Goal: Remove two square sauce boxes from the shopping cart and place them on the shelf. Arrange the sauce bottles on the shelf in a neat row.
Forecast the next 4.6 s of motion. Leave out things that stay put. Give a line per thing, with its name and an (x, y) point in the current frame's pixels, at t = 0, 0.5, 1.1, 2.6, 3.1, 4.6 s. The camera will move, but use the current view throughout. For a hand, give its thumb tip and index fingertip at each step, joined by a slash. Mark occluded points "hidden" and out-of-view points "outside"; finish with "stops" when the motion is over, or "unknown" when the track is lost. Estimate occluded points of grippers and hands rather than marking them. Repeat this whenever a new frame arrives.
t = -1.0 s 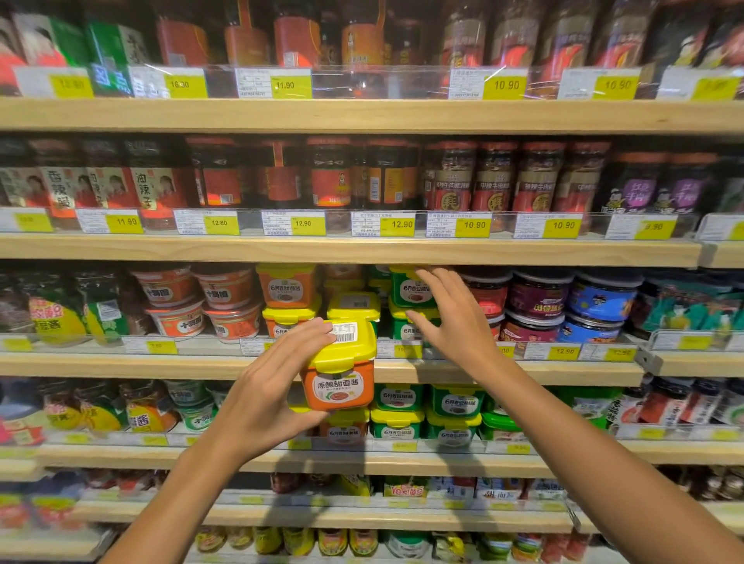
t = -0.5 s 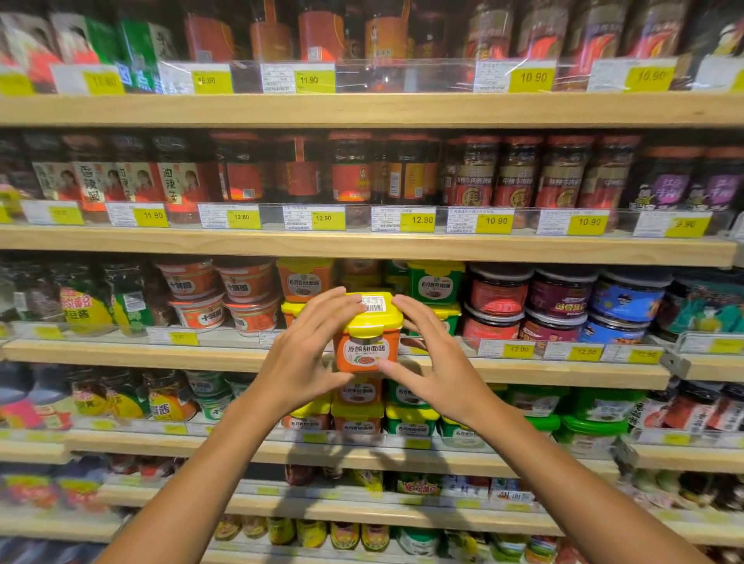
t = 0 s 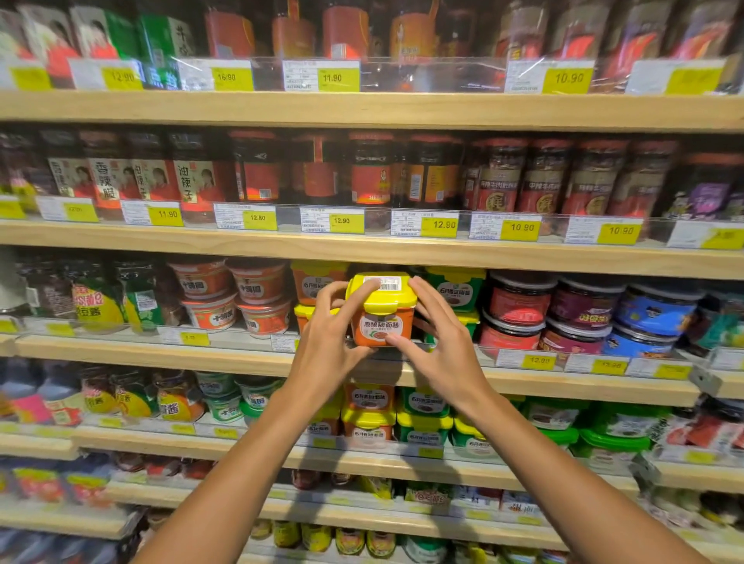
orange square sauce box with yellow lid: (382, 310) (388, 298) (384, 290) (387, 295) stops
left hand: (373, 348)/(374, 278) (372, 327)/(357, 264) (379, 329)/(371, 290) (360, 342)/(372, 317) (366, 221)/(372, 192) (376, 191)/(353, 200)
right hand: (388, 335)/(410, 278) (391, 314)/(420, 269) (389, 304)/(411, 280) (390, 344)/(391, 306) (435, 230)/(437, 189) (419, 190)/(454, 203)

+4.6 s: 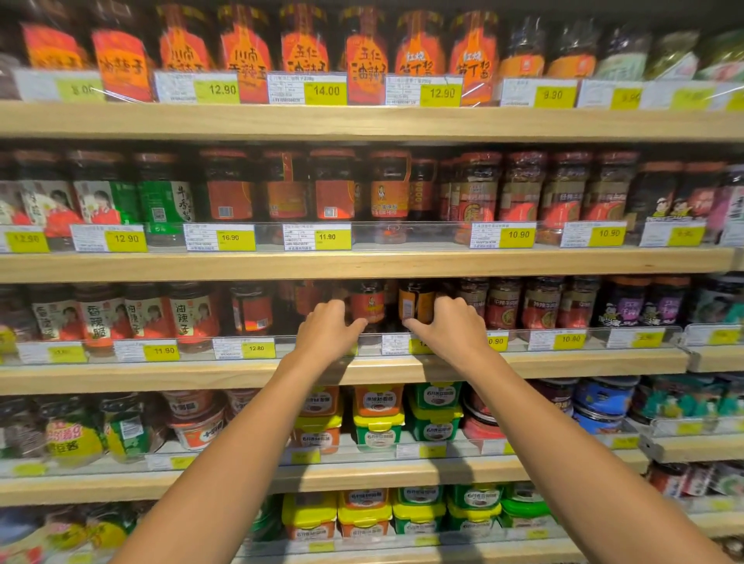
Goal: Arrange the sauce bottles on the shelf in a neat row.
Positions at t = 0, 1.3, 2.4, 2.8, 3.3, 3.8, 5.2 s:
left hand: (367, 319)/(346, 326) (245, 327)/(219, 307) (234, 324)/(230, 288) (304, 245)/(304, 214) (344, 199)/(307, 195) (362, 209)/(329, 211) (225, 203)/(192, 204)
right hand: (405, 319)/(436, 329) (289, 322)/(315, 330) (288, 317)/(315, 276) (380, 240)/(400, 208) (379, 200)/(417, 210) (381, 209)/(424, 210) (270, 203)/(304, 210)

